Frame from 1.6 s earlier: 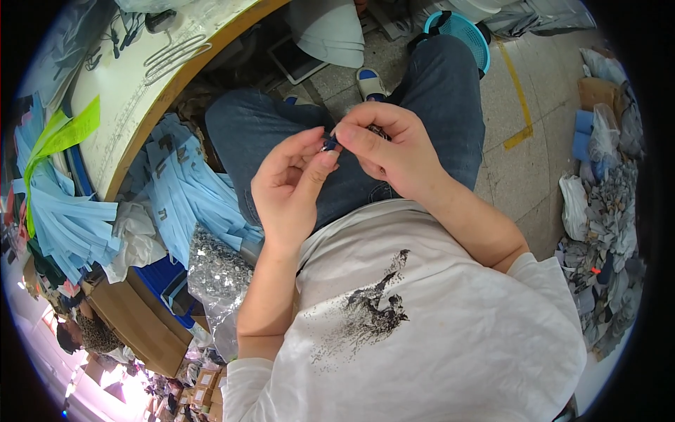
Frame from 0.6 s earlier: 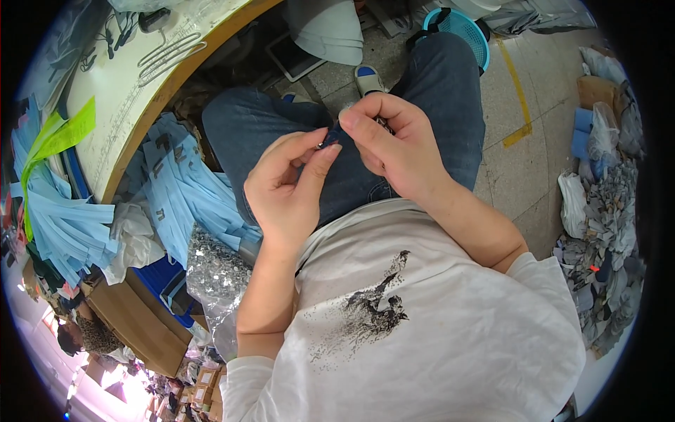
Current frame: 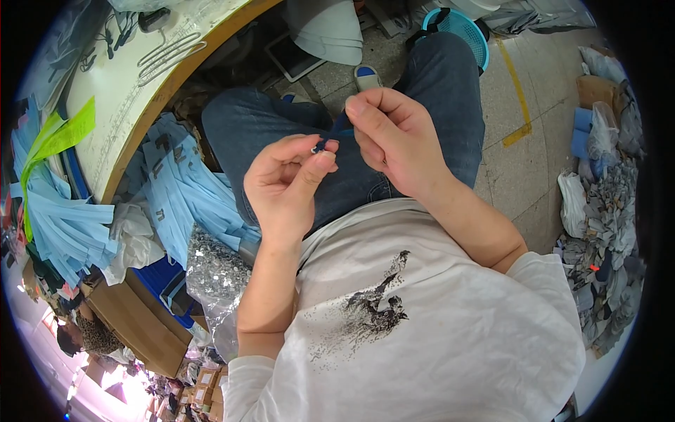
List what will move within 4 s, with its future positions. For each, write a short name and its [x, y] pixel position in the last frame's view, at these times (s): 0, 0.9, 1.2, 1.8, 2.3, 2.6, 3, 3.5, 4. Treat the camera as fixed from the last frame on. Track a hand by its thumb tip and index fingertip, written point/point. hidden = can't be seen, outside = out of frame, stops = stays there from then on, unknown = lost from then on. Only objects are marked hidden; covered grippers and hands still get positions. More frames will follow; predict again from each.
navy ribbon strip: hidden hidden hidden hidden hidden [87, 64] [109, 110] [324, 158] [318, 151]
silver zipper slider: hidden hidden hidden hidden hidden [345, 152] [355, 140] stops
handful of metal zipper sliders: [385, 118] [386, 103] hidden hidden hidden hidden hidden hidden hidden
left hand: [324, 159]/[312, 140] [305, 166]/[299, 136] [253, 151]/[249, 121] [138, 32]/[134, 30] [97, 49]/[90, 42] [102, 53]/[83, 52] [113, 125]/[114, 89] [329, 170]/[325, 146] [318, 159]/[315, 135]
right hand: [356, 104]/[349, 117] [348, 91]/[342, 101] unknown

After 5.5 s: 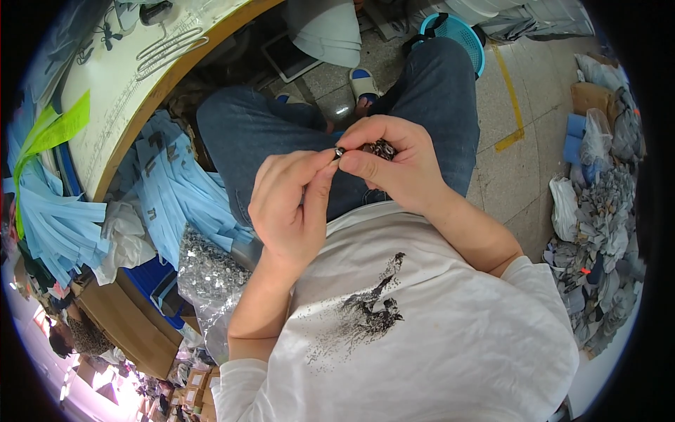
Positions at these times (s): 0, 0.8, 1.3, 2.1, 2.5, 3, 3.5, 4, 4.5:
navy ribbon strip: [333, 158] [327, 163] [334, 181] [328, 162] [330, 154] [344, 151] [336, 156] outside hidden
silver zipper slider: [339, 152] [332, 158] hidden hidden [327, 159] [332, 170] [323, 177] outside hidden
handful of metal zipper sliders: [380, 150] [374, 148] [377, 139] [371, 150] [373, 146] [392, 166] [408, 83] outside [360, 173]
left hand: [327, 164]/[326, 156] [323, 165]/[320, 154] [339, 191]/[335, 169] [328, 174]/[323, 160] [330, 170]/[323, 147] [336, 180]/[334, 156] [324, 191]/[323, 165] [296, 167]/[286, 120] [111, 50]/[104, 34]
right hand: [346, 161]/[342, 147] [346, 152]/[341, 152] [351, 136]/[345, 136] [341, 159]/[338, 155] [344, 155]/[342, 152] [362, 125]/[352, 127] [354, 131]/[344, 137] unknown

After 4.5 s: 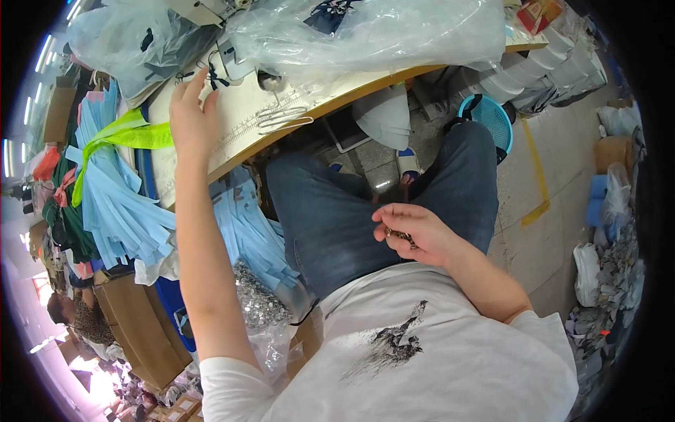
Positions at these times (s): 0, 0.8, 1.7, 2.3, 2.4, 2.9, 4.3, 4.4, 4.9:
navy ribbon strip: [216, 79] [342, 210] [374, 220] [383, 225] stops
silver zipper slider: hidden [396, 213] [395, 225] [392, 218] [392, 220] [387, 218] [387, 219] [385, 220] [379, 226]
handful of metal zipper sliders: [402, 237] [425, 234] [419, 220] [421, 216] [420, 217] [418, 218] [417, 218] [417, 218] [415, 209]
left hand: [217, 91]/[212, 74] [338, 211]/[331, 199] [375, 230]/[376, 220] [380, 233]/[378, 225] [380, 234]/[378, 226] [376, 228]/[373, 222] [382, 229]/[381, 217] [382, 229]/[380, 214] [381, 231]/[378, 221]
right hand: [389, 217]/[380, 219] [405, 207]/[389, 209] [407, 225]/[390, 219] [402, 219]/[392, 214] [401, 221]/[392, 215] [398, 222]/[390, 213] [396, 220]/[387, 216] [396, 220]/[388, 218] [400, 208]/[393, 212]

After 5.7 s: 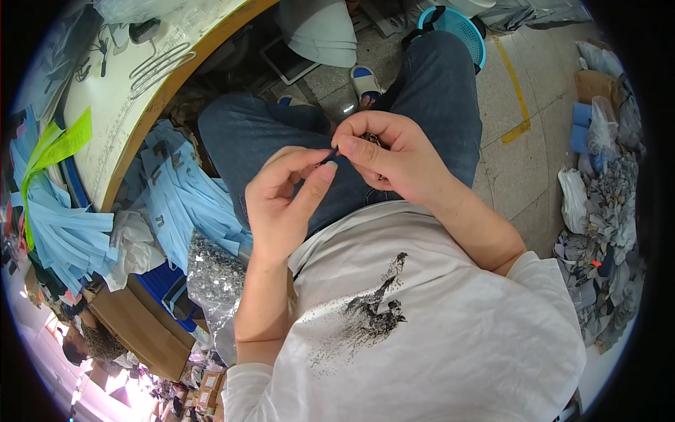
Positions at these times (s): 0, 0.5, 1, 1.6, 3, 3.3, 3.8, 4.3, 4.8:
navy ribbon strip: [330, 156] [332, 158] [335, 153] [330, 159] [327, 155] [329, 156] [326, 162] [323, 169] [306, 175]
silver zipper slider: hidden hidden hidden [326, 175] [323, 164] [322, 168] [303, 173] [310, 189] [292, 191]
handful of metal zipper sliders: [371, 140] [370, 148] [374, 142] [372, 145] [374, 145] [384, 176] [388, 192] [368, 178] [344, 160]
left hand: [330, 175]/[326, 154] [322, 175]/[322, 155] [327, 174]/[324, 154] [319, 164]/[321, 148] [329, 170]/[317, 151] [327, 175]/[315, 161] [310, 182]/[296, 171] [317, 200]/[299, 170] [304, 199]/[284, 184]
right hand: [346, 142]/[336, 148] [345, 157]/[335, 152] [344, 154]/[338, 145] [341, 151]/[339, 147] [342, 156]/[341, 151] [351, 144]/[348, 146] [351, 144]/[348, 150] [340, 144]/[337, 148] [321, 155]/[321, 157]

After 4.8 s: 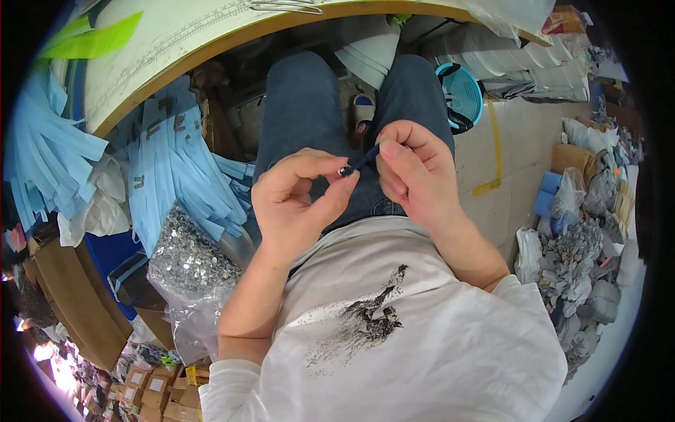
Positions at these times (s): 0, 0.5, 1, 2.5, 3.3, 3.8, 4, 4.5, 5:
navy ribbon strip: [364, 159] [353, 134] hidden hidden hidden hidden hidden hidden hidden
silver zipper slider: [345, 171] [327, 146] hidden hidden hidden hidden hidden hidden hidden
navy ribbon strip: outside outside outside [358, 144] [394, 154] [391, 150] [380, 161] stops
silver zipper slider: hidden hidden hidden hidden hidden [400, 154] [392, 159] [391, 165] [386, 162]
handful of metal zipper sliders: [415, 152] [407, 126] [401, 123] [399, 160] [404, 184] [408, 183] [410, 183] [420, 155] [416, 154]
left hand: [349, 183]/[343, 161] [330, 167]/[311, 133] [216, 36]/[209, 27] [353, 155]/[351, 143] [381, 163]/[382, 152] [378, 159]/[379, 153] [368, 169]/[368, 162] [376, 171]/[379, 159] [378, 175]/[378, 156]
right hand: [385, 145]/[382, 148] [384, 111]/[377, 117] [395, 88]/[385, 98] [396, 125]/[380, 138] [393, 138]/[381, 155] [407, 135]/[392, 147] [401, 135]/[383, 148] [392, 149]/[382, 151] [392, 144]/[381, 154]

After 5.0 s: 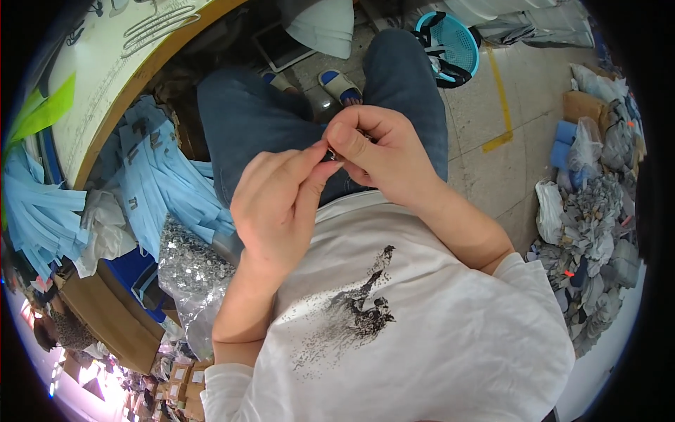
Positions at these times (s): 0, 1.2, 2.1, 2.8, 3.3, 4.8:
silver zipper slider: [331, 154] [325, 146] [320, 152] hidden hidden [320, 171]
handful of metal zipper sliders: [367, 136] [370, 137] [371, 126] [374, 141] [374, 142] [386, 171]
right hand: [330, 133]/[326, 144] [337, 144]/[327, 145] [345, 124]/[336, 136] [341, 143]/[330, 148] [337, 150]/[330, 145] [354, 122]/[342, 126]

